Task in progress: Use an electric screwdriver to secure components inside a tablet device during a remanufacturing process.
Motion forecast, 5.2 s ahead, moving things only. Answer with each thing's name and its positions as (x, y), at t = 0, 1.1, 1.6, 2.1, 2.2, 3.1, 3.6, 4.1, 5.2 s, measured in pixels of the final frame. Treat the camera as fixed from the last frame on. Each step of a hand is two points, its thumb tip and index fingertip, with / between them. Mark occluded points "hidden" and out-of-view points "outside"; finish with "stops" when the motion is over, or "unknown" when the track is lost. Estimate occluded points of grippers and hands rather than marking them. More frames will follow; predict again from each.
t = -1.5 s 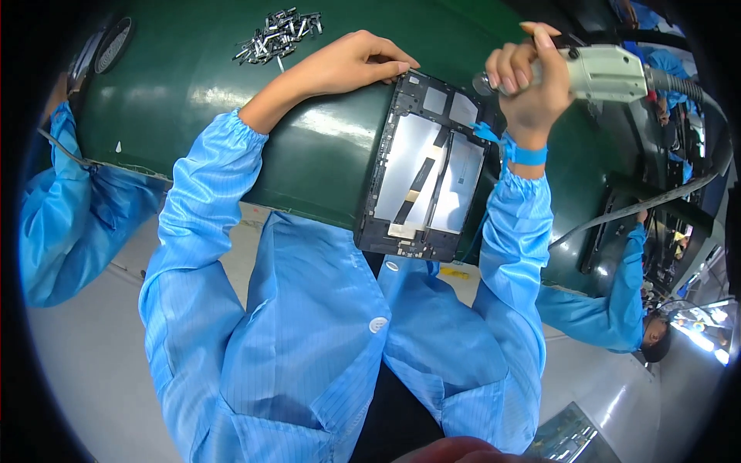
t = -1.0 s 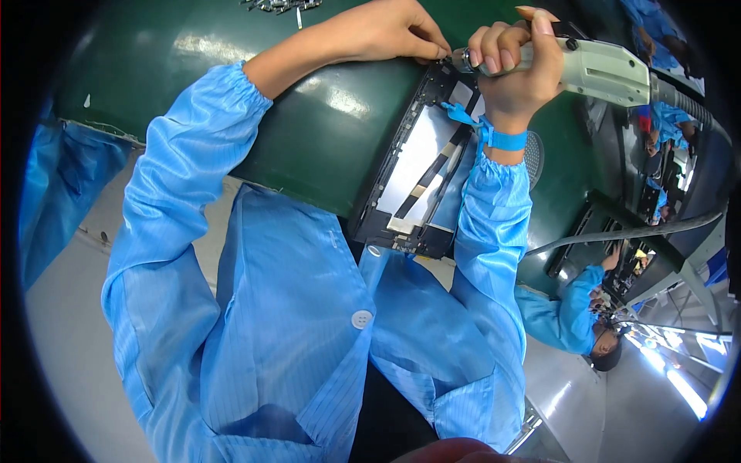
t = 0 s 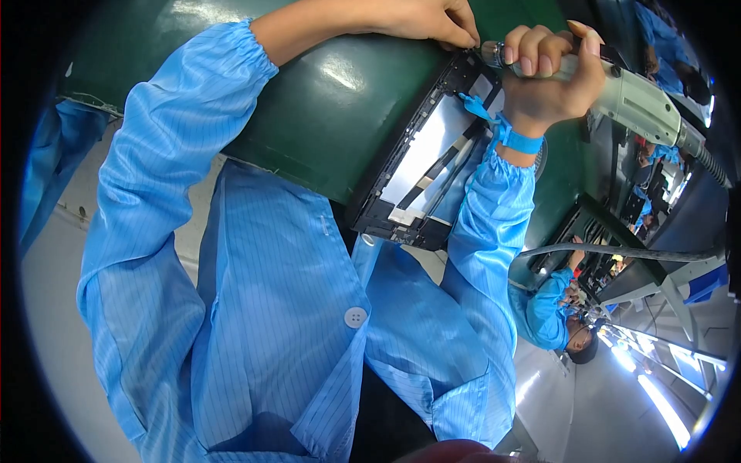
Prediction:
pale green electric screwdriver: (614, 90) (619, 81) (600, 74) (649, 121) (639, 121) (588, 224) (584, 222) (583, 220) (590, 227)
opened black tablet: (431, 153) (438, 160) (436, 168) (497, 30) outside hidden hidden hidden hidden
left hand: (474, 44)/(476, 40) (486, 48)/(483, 46) (430, 142)/(458, 85) (439, 93)/(468, 34) (465, 42)/outside (490, 56)/(509, 49) (490, 59)/(498, 50) (488, 60)/(496, 51) outside
right hand: (601, 53)/(564, 23) (583, 19)/(559, 37) (569, 5)/(562, 0) (631, 68)/(623, 64) (625, 79)/(618, 76) (587, 199)/(581, 186) (582, 197)/(575, 185) (582, 196)/(573, 184) (591, 201)/(594, 180)

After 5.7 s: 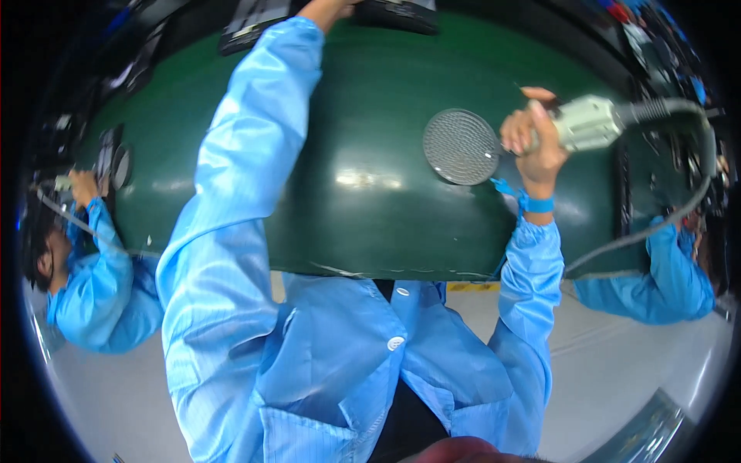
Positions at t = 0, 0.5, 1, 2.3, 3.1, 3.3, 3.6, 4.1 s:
pale green electric screwdriver: (573, 126) (580, 130) (573, 119) (578, 122) (586, 124) (588, 131) (575, 119) (575, 124)
opened black tablet: (396, 12) (348, 150) (364, 162) (364, 162) (364, 162) (364, 162) (364, 162) (367, 175)
small silver metal component: hidden hidden hidden (198, 147) (208, 100) (260, 85) (333, 74) (340, 95)
left hand: outside (331, 163)/(314, 152) (235, 142)/(227, 138) (187, 138)/(186, 131) (207, 113)/(206, 100) (288, 80)/(289, 77) (325, 74)/(327, 68) (333, 96)/(336, 96)
right hand: (535, 105)/(527, 92) (553, 110)/(536, 95) (545, 106)/(524, 91) (550, 106)/(531, 97) (564, 104)/(542, 79) (561, 107)/(539, 83) (546, 103)/(531, 83) (548, 104)/(534, 91)

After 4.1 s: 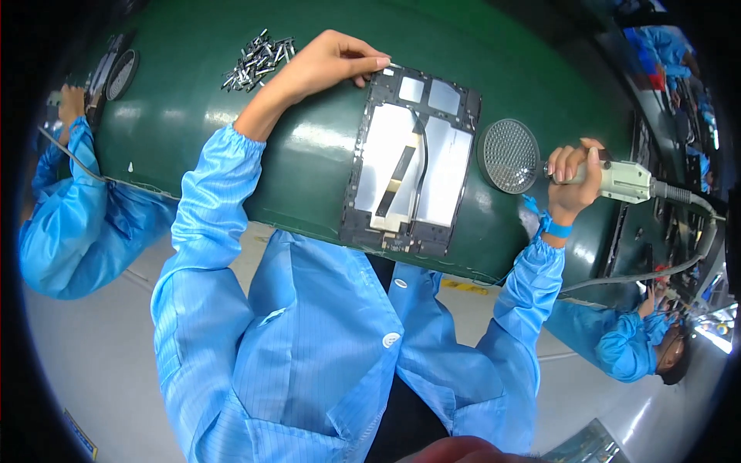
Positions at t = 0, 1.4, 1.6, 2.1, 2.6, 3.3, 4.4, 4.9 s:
pale green electric screwdriver: (610, 179) (478, 3) (475, 3) outside (460, 1) (574, 53) (629, 198) (615, 199)
opened black tablet: (412, 162) (382, 160) (383, 163) (384, 167) (379, 170) (424, 41) hidden hidden
left hand: (389, 64)/(388, 65) (385, 59)/(392, 60) (386, 61)/(392, 62) (387, 63)/(396, 64) (387, 48)/(388, 52) (408, 104)/(410, 53) (398, 89)/(403, 64) (397, 89)/(402, 67)
right hand: (594, 152)/(585, 135) outside outside outside/(412, 24) outside/(432, 8) (529, 24)/(521, 22) (620, 169)/(610, 162) (600, 167)/(585, 156)

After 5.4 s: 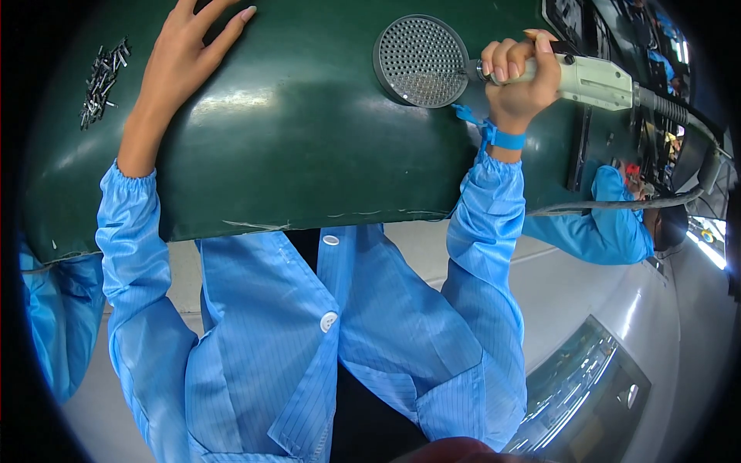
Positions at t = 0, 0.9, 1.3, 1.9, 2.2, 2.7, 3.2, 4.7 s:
pale green electric screwdriver: (577, 79) (579, 77) (581, 75) (529, 58) (521, 51) (548, 58) (559, 62) (563, 70)
opened black tablet: hidden hidden hidden outside outside outside (269, 98) (286, 100)
left hand: (249, 16)/outside (252, 16)/outside outside outside outside outside (217, 138)/(200, 134) (228, 1)/outside
right hand: (550, 44)/(526, 36) (561, 45)/(534, 14) (556, 44)/(527, 11) (483, 28)/(487, 16) (482, 23)/(489, 15) (501, 23)/(499, 15) (533, 32)/(517, 20) (528, 34)/(514, 20)

